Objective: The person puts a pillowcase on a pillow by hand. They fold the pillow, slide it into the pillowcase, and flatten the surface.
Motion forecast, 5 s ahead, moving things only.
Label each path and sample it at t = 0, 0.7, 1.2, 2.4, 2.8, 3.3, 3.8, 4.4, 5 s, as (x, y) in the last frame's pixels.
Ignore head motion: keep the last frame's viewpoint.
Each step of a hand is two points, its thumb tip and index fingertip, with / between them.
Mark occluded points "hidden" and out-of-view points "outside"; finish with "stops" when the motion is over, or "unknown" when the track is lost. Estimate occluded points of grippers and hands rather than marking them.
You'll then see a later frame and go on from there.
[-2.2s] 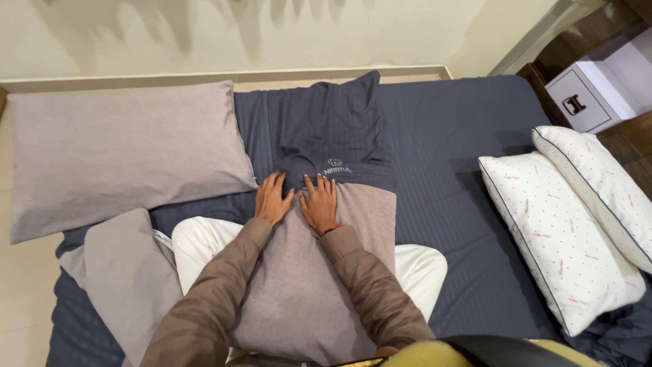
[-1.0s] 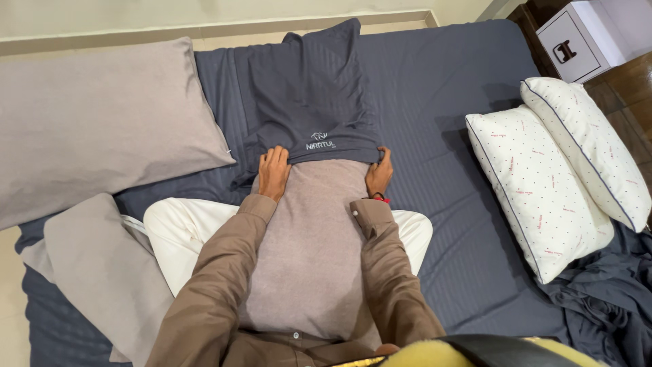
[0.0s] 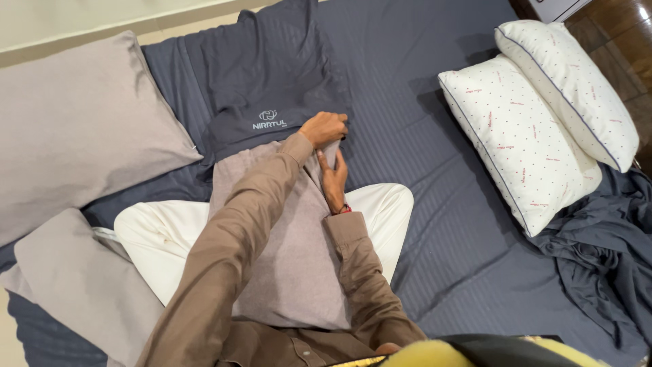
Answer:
dark blue-grey pillowcase with logo: (275, 80) (262, 88) (260, 90) (251, 87) (254, 88) (252, 89) (256, 87) (249, 86) (248, 85)
taupe pillow: (287, 236) (281, 246) (285, 240) (268, 242) (261, 243) (262, 245) (257, 243) (252, 240) (259, 239)
left hand: (341, 136)/(340, 136) (341, 152)/(340, 154) (307, 155)/(311, 134) (234, 151)/(232, 152) (213, 158)/(208, 137) (210, 157)/(209, 151) (208, 161)/(205, 157) (212, 174)/(212, 171) (226, 160)/(220, 144)
right hand: (319, 152)/(325, 142) (325, 213)/(325, 208) (311, 175)/(322, 161) (241, 156)/(240, 141) (246, 157)/(243, 149) (234, 169)/(232, 142) (213, 165)/(226, 130) (237, 155)/(233, 116) (253, 147)/(237, 128)

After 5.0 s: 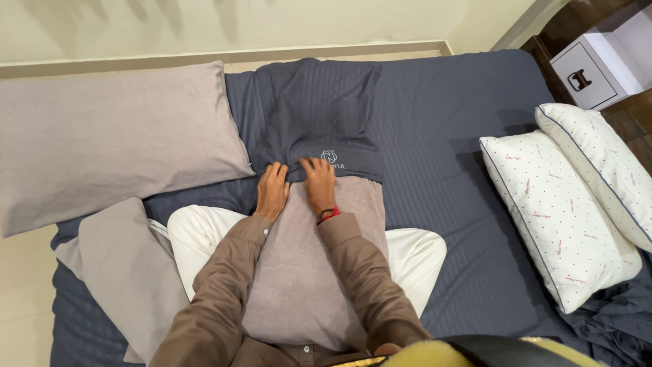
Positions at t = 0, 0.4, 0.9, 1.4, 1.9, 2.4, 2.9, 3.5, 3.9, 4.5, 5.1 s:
dark blue-grey pillowcase with logo: (320, 122) (322, 127) (325, 114) (312, 132) (323, 119) (312, 134) stops
taupe pillow: (304, 260) (310, 263) (319, 247) (313, 257) (311, 254) (312, 258) (309, 261) (314, 260) (311, 262) (309, 266) (304, 265)
left hand: (287, 182)/(286, 168) (284, 190)/(282, 177) (274, 158)/(277, 147) (276, 183)/(276, 171) (260, 181)/(264, 168) (271, 171)/(271, 161) (262, 187)/(261, 180) (314, 185)/(316, 179) (293, 188)/(299, 172) (279, 191)/(285, 176) (258, 173)/(248, 164)
right hand: (312, 175)/(303, 157) (373, 189)/(382, 170) (395, 162)/(409, 138) (373, 194)/(379, 179) (383, 182)/(387, 165) (381, 185)/(383, 181) (380, 193)/(385, 187) (340, 185)/(339, 172) (328, 194)/(332, 187) (306, 199)/(309, 190) (303, 194)/(299, 183)

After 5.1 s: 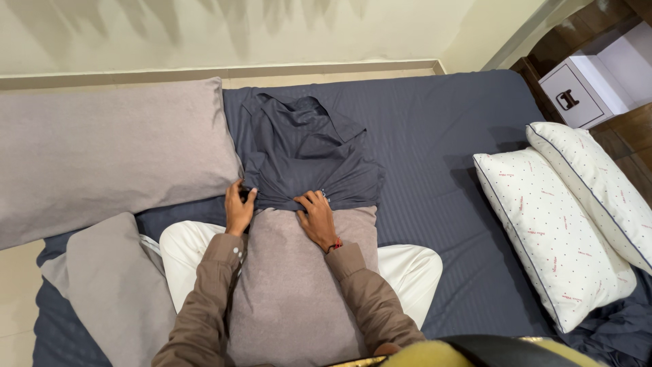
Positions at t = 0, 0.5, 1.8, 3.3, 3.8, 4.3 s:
taupe pillow: (300, 283) (298, 283) (310, 275) (308, 274) (307, 280) (304, 278)
left hand: (254, 189)/(245, 180) (266, 205)/(262, 199) (300, 204)/(297, 200) (300, 199)/(299, 191) (275, 201)/(281, 183) (257, 205)/(256, 195)
right hand: (298, 211)/(295, 200) (314, 214)/(314, 192) (375, 206)/(379, 195) (354, 204)/(356, 192) (345, 216)/(338, 197) (375, 210)/(379, 194)

